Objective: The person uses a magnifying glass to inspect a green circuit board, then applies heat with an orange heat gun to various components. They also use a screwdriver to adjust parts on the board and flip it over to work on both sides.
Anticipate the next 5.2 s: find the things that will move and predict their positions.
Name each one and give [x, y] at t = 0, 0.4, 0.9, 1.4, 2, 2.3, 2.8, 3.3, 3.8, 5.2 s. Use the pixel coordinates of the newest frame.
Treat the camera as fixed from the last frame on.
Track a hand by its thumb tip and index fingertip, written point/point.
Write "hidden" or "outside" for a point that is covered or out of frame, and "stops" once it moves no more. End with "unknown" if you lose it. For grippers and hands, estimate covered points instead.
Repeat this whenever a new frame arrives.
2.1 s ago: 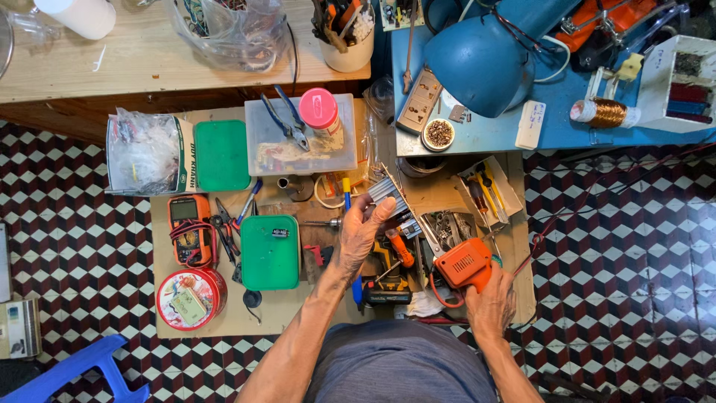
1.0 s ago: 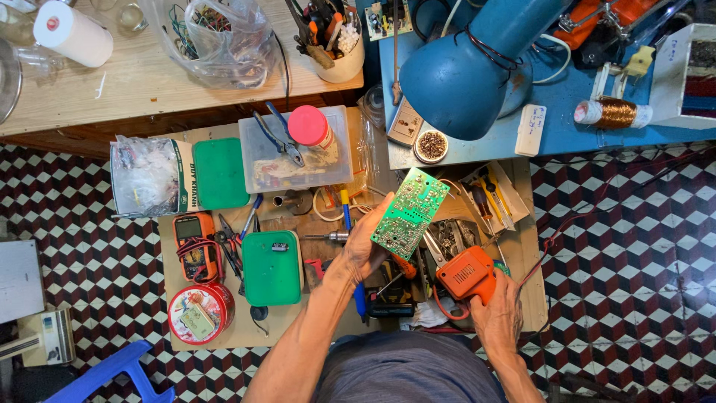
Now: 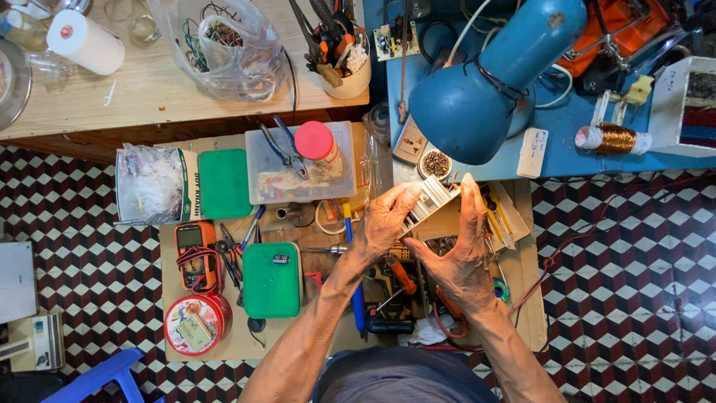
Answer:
green circuit board with heatsink: [430, 203] [428, 198] [414, 240] [395, 226] [394, 239] [388, 238] [394, 245] [386, 256] [398, 255] [420, 206]
magnifying glass on a metal clip stand: [618, 54] [618, 54] [618, 54] outside outside outside outside outside outside [505, 203]
left hand: [415, 191]/[425, 188] [419, 199]/[422, 191] [398, 223]/[413, 220] [397, 225]/[396, 213] [395, 238]/[392, 226] [388, 237]/[387, 225] [385, 247]/[388, 235] [378, 255]/[378, 244] [391, 258]/[389, 245] [422, 225]/[408, 197]
right hand: [406, 246]/[467, 184] [407, 243]/[459, 183] [412, 257]/[445, 196] [690, 29]/[711, 30] outside outside outside outside/[709, 20] outside/[678, 29] [505, 255]/[488, 261]

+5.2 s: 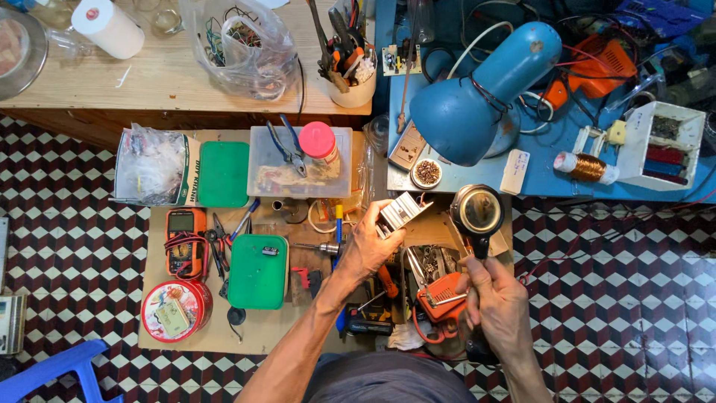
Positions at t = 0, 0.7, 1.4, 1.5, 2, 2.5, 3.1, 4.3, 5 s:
green circuit board with heatsink: [402, 213] [406, 215] [414, 200] stops
magnifying glass on a metal clip stand: [478, 216] [416, 219] [427, 207] stops
left hand: [402, 230]/[392, 203] [418, 231]/[402, 197] [424, 214]/[412, 185] [422, 212]/[413, 184] [427, 204]/[418, 180] stops
right hand: [473, 263]/[458, 267] [420, 267]/[418, 250] [426, 257]/[425, 250] [427, 256]/[426, 247] [427, 250]/[426, 246] [426, 250]/[426, 241] stops

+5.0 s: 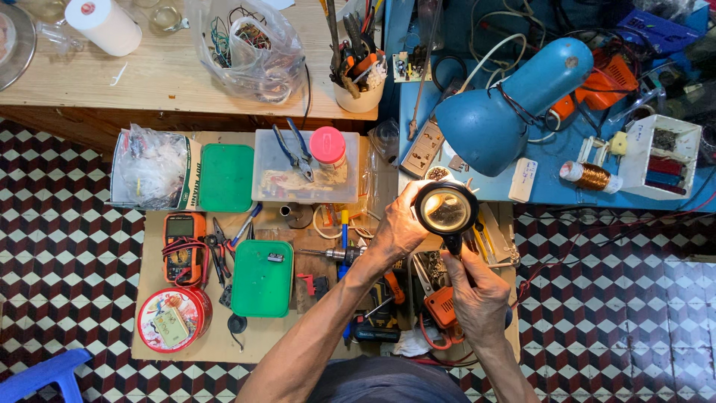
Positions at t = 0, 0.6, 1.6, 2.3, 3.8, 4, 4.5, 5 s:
green circuit board with heatsink: [432, 205] [435, 203] [438, 196] [419, 235] [413, 239] [403, 242] [396, 249] [386, 254]
orange soldering heat gun: [442, 306] [442, 306] [442, 306] [442, 306] [442, 306] [442, 306] [447, 299] [531, 270]
magnifying glass on a metal clip stand: [446, 213] [447, 216] [448, 223] outside outside [665, 140] stops
left hand: [448, 215]/[435, 185] [444, 216]/[433, 184] [451, 223]/[436, 187] [404, 223]/[408, 213] [395, 229]/[399, 223] [388, 232]/[392, 225] [379, 237]/[387, 232] [369, 237]/[383, 235]
right hand: [445, 260]/[443, 249] [446, 262]/[444, 252] [447, 269]/[447, 257] [695, 98]/[683, 117] [669, 152]/[700, 135] [547, 245]/[546, 241] [462, 327]/[478, 302] [492, 273]/[492, 258]

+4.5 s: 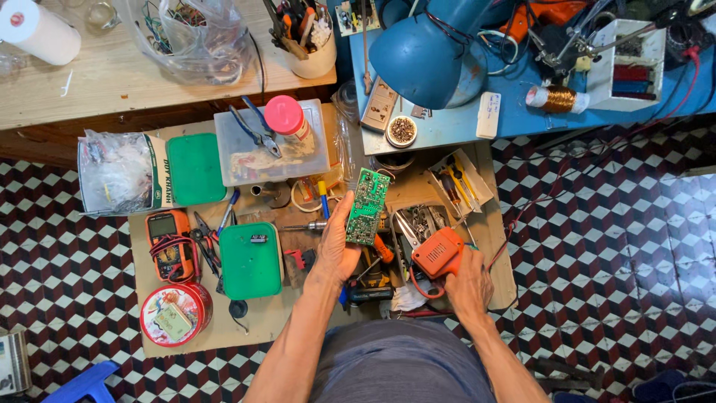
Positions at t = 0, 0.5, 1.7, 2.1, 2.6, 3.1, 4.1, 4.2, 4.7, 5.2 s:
green circuit board with heatsink: [367, 207] [357, 214] [358, 198] [358, 201] [357, 198] [359, 193] [414, 191] [422, 197] [438, 204] [441, 200]
orange soldering heat gun: [441, 253] [510, 205] [455, 187] [461, 189] [460, 187] [462, 185] [485, 216] [491, 222] [509, 217] [504, 213]
left hand: [347, 197]/[356, 192] [336, 199]/[352, 196] [335, 187]/[354, 182] [335, 189]/[354, 185] [336, 188]/[351, 182] [338, 185]/[347, 180] [412, 179]/[411, 178] [424, 183]/[419, 183] [445, 186]/[438, 184] [444, 203]/[424, 166]
right hand: [454, 276]/[467, 248] [461, 211]/[462, 198] [447, 207]/[435, 190] [454, 214]/[437, 197] [450, 211]/[433, 194] [437, 207]/[441, 178] [436, 210]/[440, 191] [442, 215]/[441, 194] [458, 222]/[460, 196] [457, 228]/[458, 206]

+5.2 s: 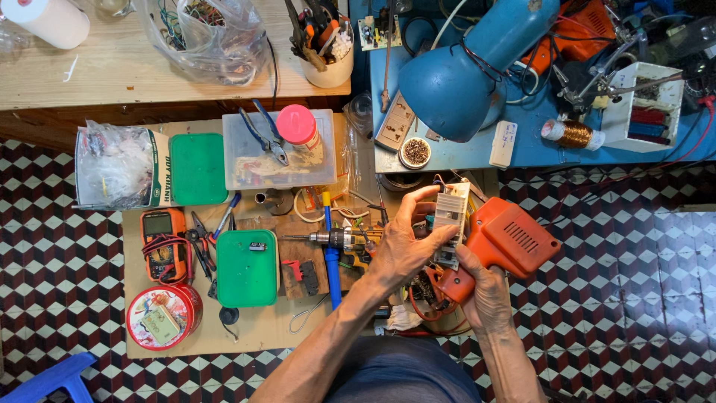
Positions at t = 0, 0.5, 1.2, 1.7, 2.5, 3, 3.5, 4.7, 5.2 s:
green circuit board with heatsink: [450, 224] [447, 224] [441, 225] [440, 223] [436, 216] [440, 201] [440, 193] stops
orange soldering heat gun: [508, 238] [506, 237] [500, 239] [509, 238] [511, 227] [517, 211] [519, 202] stops
left hand: [454, 230]/[436, 189] [445, 236]/[438, 190] [432, 242]/[440, 194] [419, 238]/[418, 194] [416, 231]/[412, 193] [421, 217]/[416, 178] [420, 206]/[418, 168] stops
right hand: [462, 253]/[465, 230] [462, 249]/[458, 229] [443, 256]/[459, 230] [455, 253]/[471, 226] [457, 244]/[471, 215] [461, 228]/[482, 198] [464, 218]/[484, 189] stops

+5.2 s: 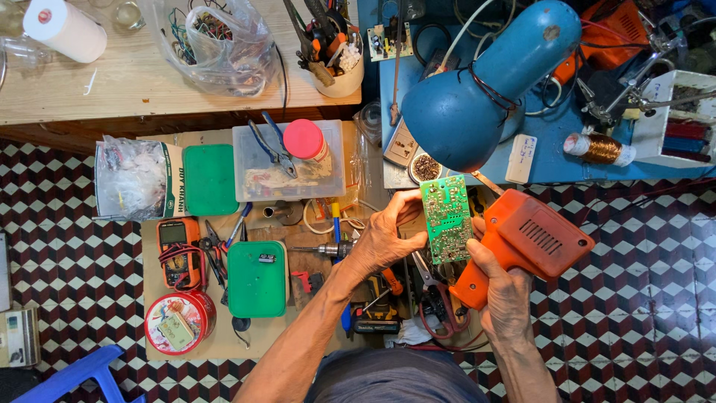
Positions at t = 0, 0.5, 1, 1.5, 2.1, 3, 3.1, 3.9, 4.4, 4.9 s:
green circuit board with heatsink: [447, 219] [448, 221] [441, 235] [435, 261] [421, 262] [417, 248] [419, 248] stops
orange soldering heat gun: [533, 235] [532, 236] [520, 249] [507, 273] [496, 291] [497, 304] [494, 306] [492, 297] [490, 300] [490, 304]
left hand: [426, 233]/[424, 194] [429, 235]/[427, 195] [435, 249]/[427, 199] [431, 261]/[425, 220] [408, 261]/[422, 247] [396, 226]/[410, 231] [397, 227]/[411, 231] [401, 224]/[422, 229] stops
right hand: [473, 251]/[492, 221] [474, 251]/[492, 221] [468, 262]/[473, 236] [456, 284]/[461, 256] [438, 297]/[457, 267] [474, 317]/[452, 300] [452, 319]/[453, 301] [463, 313]/[452, 297] [451, 313]/[458, 298] [445, 318]/[454, 302]

